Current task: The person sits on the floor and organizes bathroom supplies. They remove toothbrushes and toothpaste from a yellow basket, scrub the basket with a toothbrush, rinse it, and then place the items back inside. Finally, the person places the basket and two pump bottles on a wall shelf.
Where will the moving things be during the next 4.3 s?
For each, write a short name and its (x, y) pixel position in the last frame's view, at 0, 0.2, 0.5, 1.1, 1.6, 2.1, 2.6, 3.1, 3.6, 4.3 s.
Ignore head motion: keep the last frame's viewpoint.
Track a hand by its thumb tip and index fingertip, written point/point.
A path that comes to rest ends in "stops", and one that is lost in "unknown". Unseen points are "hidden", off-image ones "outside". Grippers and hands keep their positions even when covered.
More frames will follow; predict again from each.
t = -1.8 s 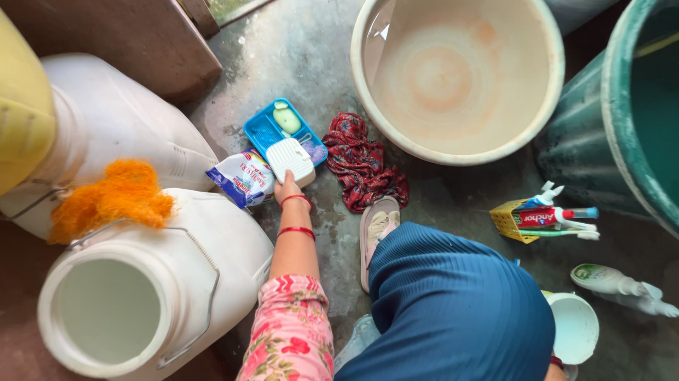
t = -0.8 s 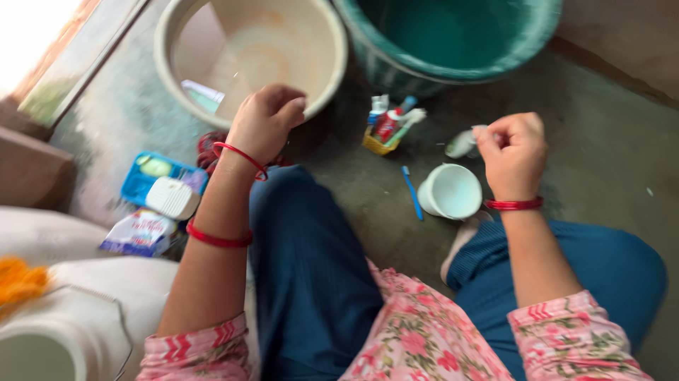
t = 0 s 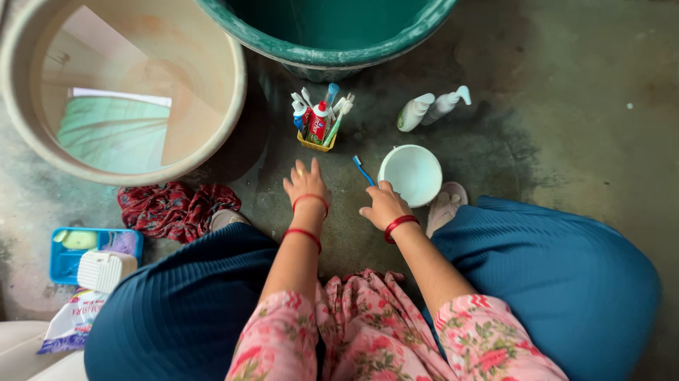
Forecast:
yellow plastic basket: (316, 138) (316, 138) (321, 150) (333, 167) (393, 194) (388, 233) (332, 237) (291, 233) (243, 198) (254, 194)
red Anchor toothpaste tube: (318, 124) (318, 124) (318, 124) (331, 139) (398, 119) (385, 188) (335, 237) (304, 264) (364, 180) (321, 215)
blue toothpaste tube: (299, 117) (299, 117) (299, 117) (308, 141) (346, 99) (344, 184) (320, 205) (285, 210) (230, 197) (233, 197)
clear toothbrush case with blue caps: (331, 97) (331, 97) (331, 97) (333, 96) (408, 16) (372, 113) (320, 129) (296, 139) (222, 130) (219, 148)
bunch of toothbrushes: (338, 116) (338, 116) (338, 116) (355, 124) (449, 93) (423, 145) (360, 117) (314, 129) (234, 126) (245, 126)
left hand: (324, 191)/(312, 159) (322, 169)/(309, 140) (329, 167)/(321, 161) (337, 179)/(326, 177) (375, 222)/(362, 183) (393, 257)/(355, 180) (357, 240)/(300, 196) (322, 242)/(258, 205) (276, 211)/(205, 195) (290, 212)/(216, 187)
right hand: (362, 212)/(369, 190) (355, 204)/(361, 186) (355, 201)/(360, 185) (363, 201)/(383, 153) (385, 205)/(430, 120) (396, 252)/(404, 169) (348, 244)/(338, 211) (307, 268)/(303, 240) (382, 165)/(385, 151) (347, 180)/(353, 167)

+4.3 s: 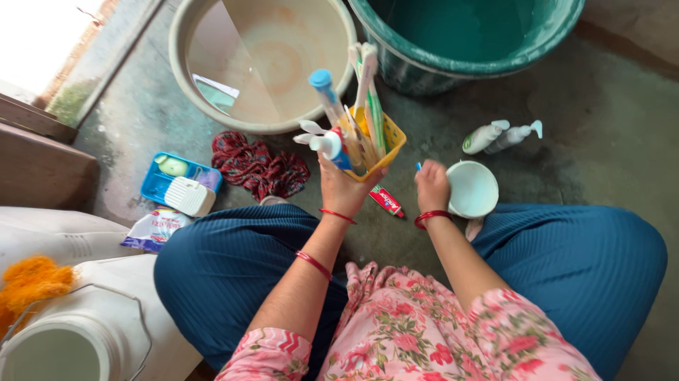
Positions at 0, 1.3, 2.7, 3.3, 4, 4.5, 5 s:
yellow plastic basket: (369, 143) (354, 147) (355, 159) (339, 138) (347, 133) (388, 171) (353, 149)
small white and orange tube: hidden (416, 189) (406, 177) stops
blue toothpaste tube: (335, 151) (362, 145) (472, 178) (408, 180) (378, 187) stops
clear toothbrush case with blue caps: (334, 111) (387, 100) (421, 133) (373, 98) (386, 84) (443, 182) (515, 156)
bunch of toothbrushes: (367, 95) (347, 98) (365, 115) (330, 95) (343, 87) (405, 131) (357, 118)
left hand: (386, 169)/(337, 132) (377, 168)/(327, 139) (375, 181)/(325, 149) (365, 156)/(307, 139) (373, 156)/(319, 132) (397, 197)/(357, 154) (378, 176)/(329, 141)
right hand: (416, 175)/(424, 165) (433, 183)/(431, 185) (493, 153)/(519, 127) (403, 189)/(411, 180) (416, 196)/(426, 185) (441, 152)/(443, 144) (546, 149)/(541, 149)

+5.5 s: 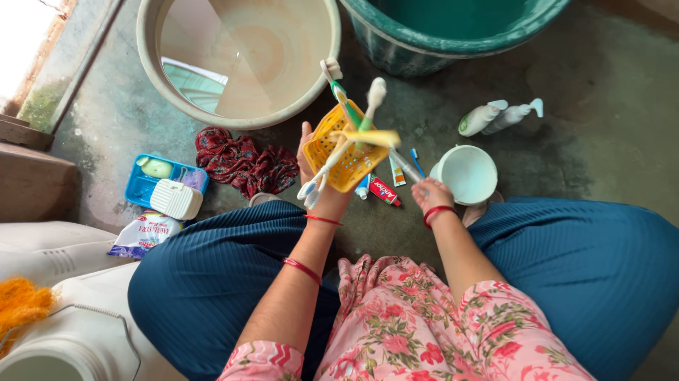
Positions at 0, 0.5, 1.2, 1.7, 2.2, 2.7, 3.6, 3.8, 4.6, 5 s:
yellow plastic basket: (346, 147) (358, 137) (384, 176) (388, 187) (369, 153) (355, 146) (371, 154) (384, 171) (318, 138) (333, 138)
clear toothbrush case with blue caps: (406, 167) (412, 182) stops
bunch of toothbrushes: (352, 125) (365, 118) (402, 169) (426, 187) (501, 157) (396, 207) (393, 182) stops
thin black stick: hidden hidden hidden hidden (377, 142) (355, 143) (369, 150) (382, 172) (423, 128) (414, 136)
left hand: (370, 163)/(312, 126) (382, 163)/(327, 124) (398, 212)/(365, 157) (400, 216)/(365, 166) (379, 177)/(327, 135) (363, 173)/(327, 138) (366, 184)/(344, 137) (378, 195)/(363, 148) (346, 163)/(290, 140) (352, 165)/(297, 137)
right hand: (422, 181)/(427, 178) (406, 187)/(423, 182) (381, 198)/(398, 147) (397, 179)/(401, 169) (502, 129)/(500, 129) (382, 192)/(388, 190) (403, 144)/(400, 139) (400, 164)/(391, 154) (438, 153)/(431, 142) (423, 157)/(416, 154)

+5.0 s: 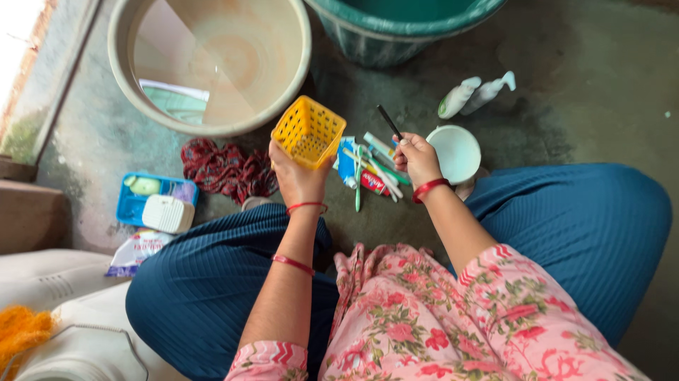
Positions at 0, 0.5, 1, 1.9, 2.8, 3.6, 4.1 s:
yellow plastic basket: (309, 132) (324, 150) (355, 187) (354, 150) (363, 137) (324, 136) (324, 137)
thin black stick: (390, 123) (382, 189) (386, 166) hidden hidden hidden hidden
white plastic mug: (452, 155) (452, 155) (452, 155) (451, 155) (438, 103) (422, 132) (428, 8)
left hand: (332, 157)/(273, 135) (339, 175)/(296, 149) (358, 207)/(329, 169) (333, 140)/(338, 141) (346, 122)/(338, 123) (296, 138)/(314, 120) (297, 133)/(315, 118)
right hand: (402, 142)/(395, 140) (391, 195)/(388, 196) (366, 178)/(363, 182) (424, 165)/(436, 157) (403, 133)/(407, 128) (417, 125)/(436, 120) outside

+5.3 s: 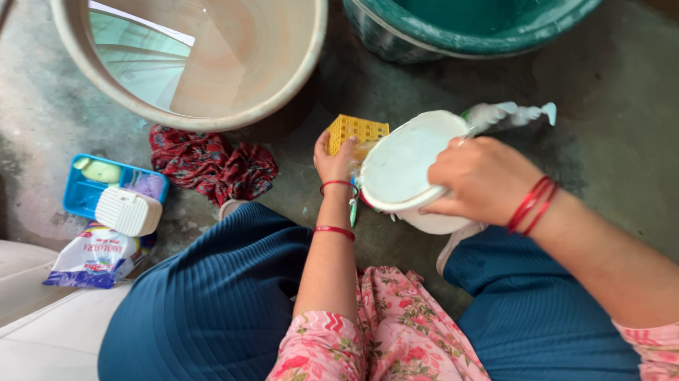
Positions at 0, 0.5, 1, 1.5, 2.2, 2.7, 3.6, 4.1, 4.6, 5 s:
yellow plastic basket: (355, 139) (332, 134) (330, 137) (339, 133) (383, 174) (363, 200) (373, 193) (354, 185) (373, 193) (396, 208)
white plastic mug: (419, 169) (470, 169) (470, 177) stops
green toothbrush: (389, 183) (389, 183) (389, 183) (389, 158) (435, 272) (406, 330) (420, 356) (429, 361) (448, 320) (435, 373)
left hand: (349, 138)/(327, 133) (301, 140)/(313, 133) (295, 144)/(317, 135) (302, 132)/(326, 116) (341, 151)/(357, 138) (307, 185)/(336, 164) (322, 180)/(347, 160) (298, 177)/(316, 159) (316, 184)/(338, 167) (341, 199)/(381, 182)
right hand: (430, 212)/(448, 189) (460, 182)/(471, 178) (388, 185)/(389, 177) (394, 182)/(397, 178) (426, 234)/(422, 224) (381, 262)/(383, 263) (420, 287)/(420, 282) (438, 294)/(432, 279) (434, 275)/(425, 258) (418, 293)/(409, 269)

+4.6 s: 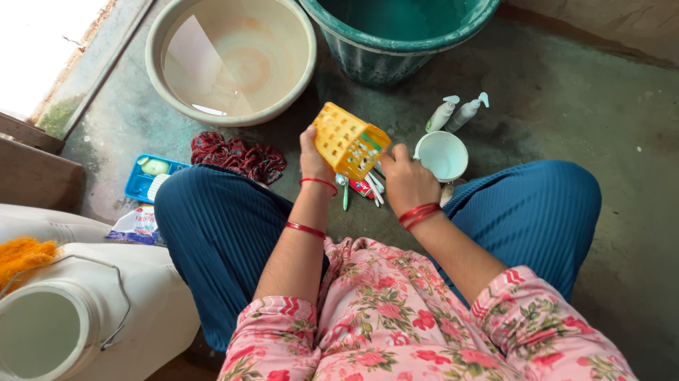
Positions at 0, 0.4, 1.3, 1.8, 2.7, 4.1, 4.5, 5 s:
yellow plastic basket: (349, 141) (362, 139) (354, 134) (355, 137) (337, 130) (313, 112) (347, 114) (372, 123)
green toothbrush: (372, 144) (358, 158) (354, 162) (368, 150) (368, 149) (370, 148) (380, 146) (351, 170)
left hand: (306, 131)/(323, 124) (322, 132)/(350, 122) (327, 119)/(338, 118) (326, 121)/(341, 121) (302, 116)/(313, 115) (290, 104)/(291, 101) (308, 109)/(331, 107) (334, 125)/(363, 121)
right hand: (389, 175)/(382, 164) (375, 181)/(365, 159) (372, 174)/(366, 167) (377, 168)/(372, 157) (383, 174)/(376, 161) (391, 172)/(383, 159) (378, 167)/(383, 144) (377, 173)/(366, 153)

